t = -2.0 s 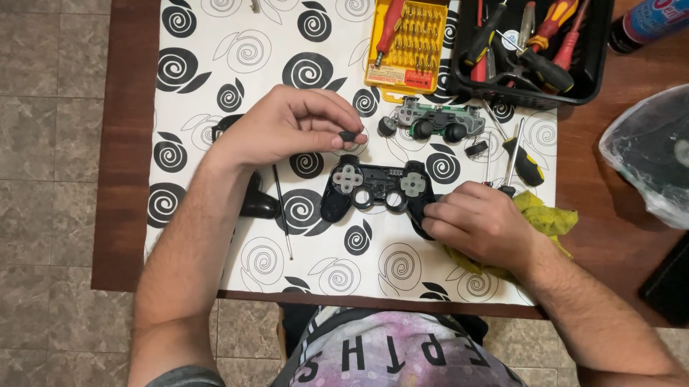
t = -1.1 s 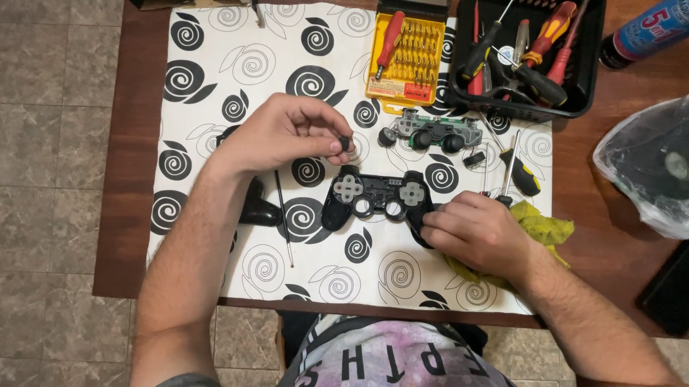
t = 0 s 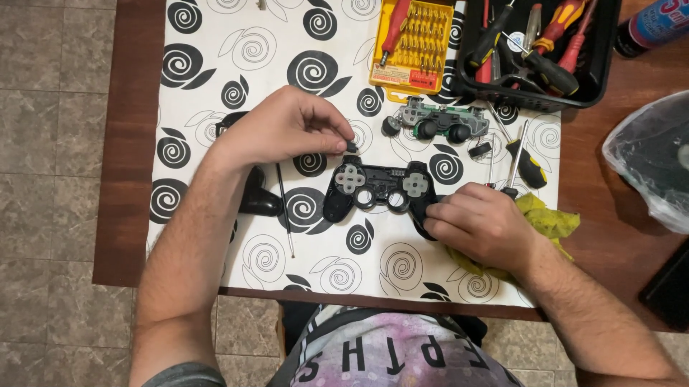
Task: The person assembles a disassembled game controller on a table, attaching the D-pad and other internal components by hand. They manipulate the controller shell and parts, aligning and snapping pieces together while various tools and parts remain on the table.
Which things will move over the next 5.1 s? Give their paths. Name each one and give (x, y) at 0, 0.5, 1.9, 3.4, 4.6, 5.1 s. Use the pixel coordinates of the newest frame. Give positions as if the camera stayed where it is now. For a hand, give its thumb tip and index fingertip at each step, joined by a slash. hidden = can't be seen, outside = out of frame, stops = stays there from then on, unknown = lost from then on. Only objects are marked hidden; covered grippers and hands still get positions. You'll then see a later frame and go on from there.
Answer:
small black shoulder button: (351, 147) (350, 164) (353, 168) (354, 164) (351, 145) (352, 148)
left hand: (345, 152)/(352, 141) (344, 169)/(348, 163) (343, 176)/(345, 175) (348, 175)/(363, 168) (350, 153)/(361, 142) (345, 151)/(361, 144)

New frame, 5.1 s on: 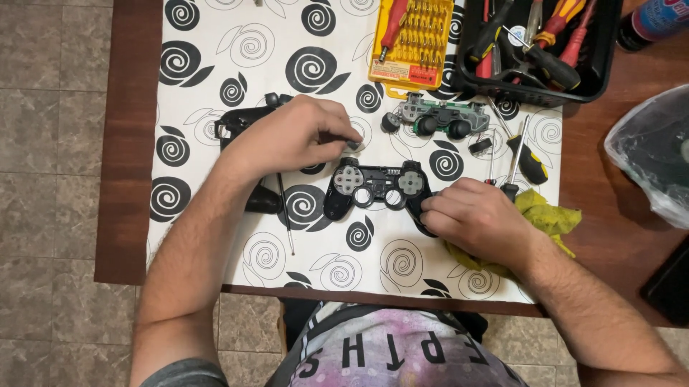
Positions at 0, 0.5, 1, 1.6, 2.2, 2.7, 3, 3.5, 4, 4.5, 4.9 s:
black controller front shell with gray pads: (378, 183) (378, 184) (378, 184) (378, 184) (378, 183) (377, 185) (377, 185) (377, 185) (379, 180) (383, 172) (384, 167)
small black shoulder button: (352, 144) (351, 160) (352, 159) (351, 150) (350, 158) (350, 163) (351, 164) (352, 163) (353, 156) (357, 142) (370, 119)
left hand: (345, 147)/(360, 140) (340, 165)/(361, 163) (349, 155)/(358, 154) (346, 149)/(358, 146) (343, 158)/(360, 153) (340, 163)/(356, 156) (343, 164)/(352, 161) (345, 160)/(351, 158) (345, 155)/(345, 154) (350, 142)/(356, 144) (354, 136)/(360, 144)
right hand: (420, 220)/(434, 222) (421, 222)/(435, 223) (422, 220)/(432, 222) (420, 222)/(433, 222) (420, 222)/(431, 221) (420, 222)/(433, 222) (420, 222)/(433, 222) (422, 222)/(432, 222) (421, 222)/(432, 222) (425, 208)/(435, 214) (425, 203)/(437, 209)

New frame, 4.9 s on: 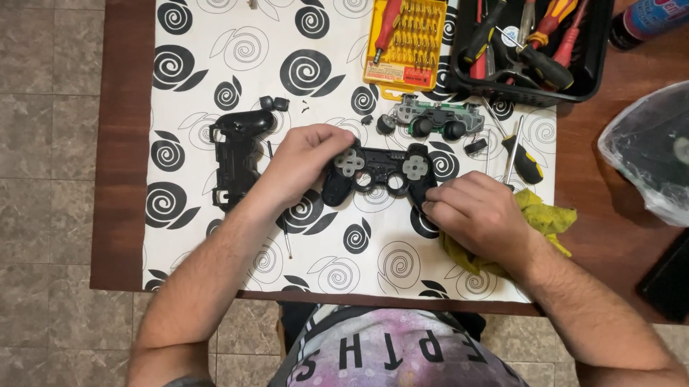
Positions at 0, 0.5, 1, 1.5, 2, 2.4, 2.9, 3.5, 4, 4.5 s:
black controller front shell with gray pads: (380, 168) (370, 178) (370, 177) (353, 187) (371, 187) (382, 166) (394, 155) (399, 163) (402, 170) (404, 156)
left hand: (350, 137)/(357, 145) (345, 158)/(350, 146) (342, 166)/(346, 150) (341, 157)/(352, 138) (382, 138)/(382, 125) (378, 236)/(364, 154) (383, 194)/(386, 194) (362, 187)/(373, 184) (366, 183)/(373, 183) (400, 209)/(383, 107)
right hand: (422, 204)/(434, 209) (426, 181)/(425, 168) (360, 132)/(357, 130) (398, 146)/(383, 129) (384, 158)/(389, 178) (406, 152)/(405, 168) (427, 143)/(419, 152) (426, 197)/(450, 81) (433, 205)/(460, 82) (431, 196)/(480, 78)

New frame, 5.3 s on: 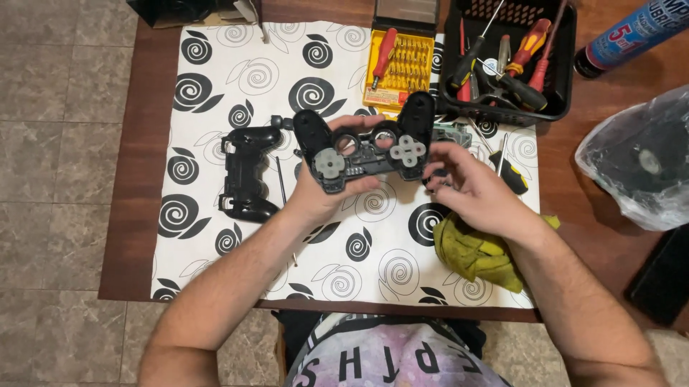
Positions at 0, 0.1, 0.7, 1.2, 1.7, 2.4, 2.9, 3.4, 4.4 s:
black controller front shell with gray pads: (367, 155) (361, 152) (353, 143) (353, 143) (347, 138) stops
small black shoulder button: (436, 178) (429, 182) (413, 184) (429, 185) (417, 156) (408, 147) (408, 148) (414, 142) (392, 157)
left hand: (385, 184)/(363, 118) (378, 180)/(356, 113) (371, 172)/(344, 104) (369, 169)/(343, 105) (362, 162)/(334, 101) stops
right hand: (437, 197)/(425, 152) (435, 199)/(414, 174) (409, 196)/(406, 178) (417, 194)/(426, 176) (407, 162)/(416, 147) (408, 162)/(403, 137) (409, 159)/(404, 139) (413, 149)/(420, 131) (397, 155)/(394, 148)

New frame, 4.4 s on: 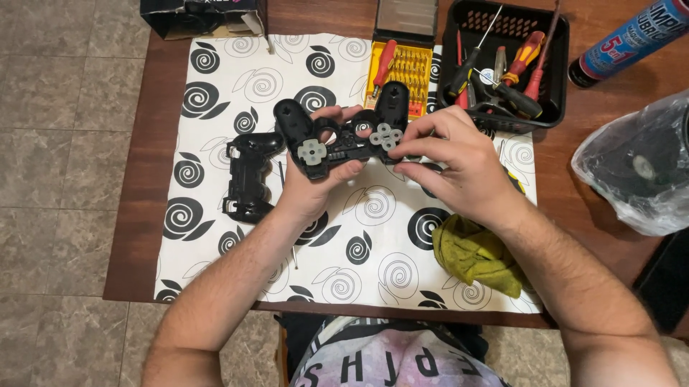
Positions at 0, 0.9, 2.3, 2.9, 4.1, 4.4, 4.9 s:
left hand: (363, 165)/(336, 110) (361, 162)/(335, 112) (366, 170)/(341, 112) (367, 170)/(341, 114) (361, 167)/(340, 116) (363, 170)/(343, 118) (347, 157)/(325, 104)
right hand: (396, 158)/(393, 151) (395, 158)/(393, 148) (395, 178)/(420, 81) (393, 176)/(413, 87) (389, 176)/(396, 135) (391, 195)/(385, 145) (448, 150)/(419, 104)

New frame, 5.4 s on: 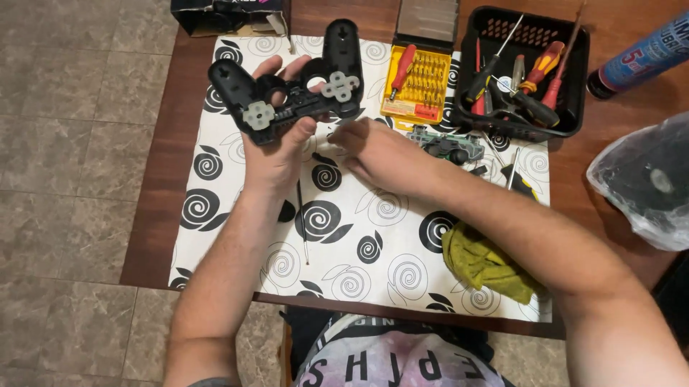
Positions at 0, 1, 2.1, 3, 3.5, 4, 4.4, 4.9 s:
black controller front shell with gray pads: (297, 100) (356, 117) (382, 127) stops
small black shoulder button: hidden (437, 105) (372, 150) (358, 165) (355, 167) (343, 174) hidden hidden
left hand: (310, 120)/(277, 61) (367, 138)/(346, 87) (391, 159)/(375, 104) (395, 145)/(376, 106) (376, 130)/(376, 106) (371, 126)/(374, 105) (388, 142)/(374, 104) (361, 132)/(371, 121)
right hand: (346, 158)/(334, 153) (443, 106)/(434, 91) (378, 164)/(371, 144) (358, 174)/(358, 153) (358, 175)/(356, 159) (357, 178)/(360, 166) (359, 167)/(365, 157) (313, 191)/(304, 184)

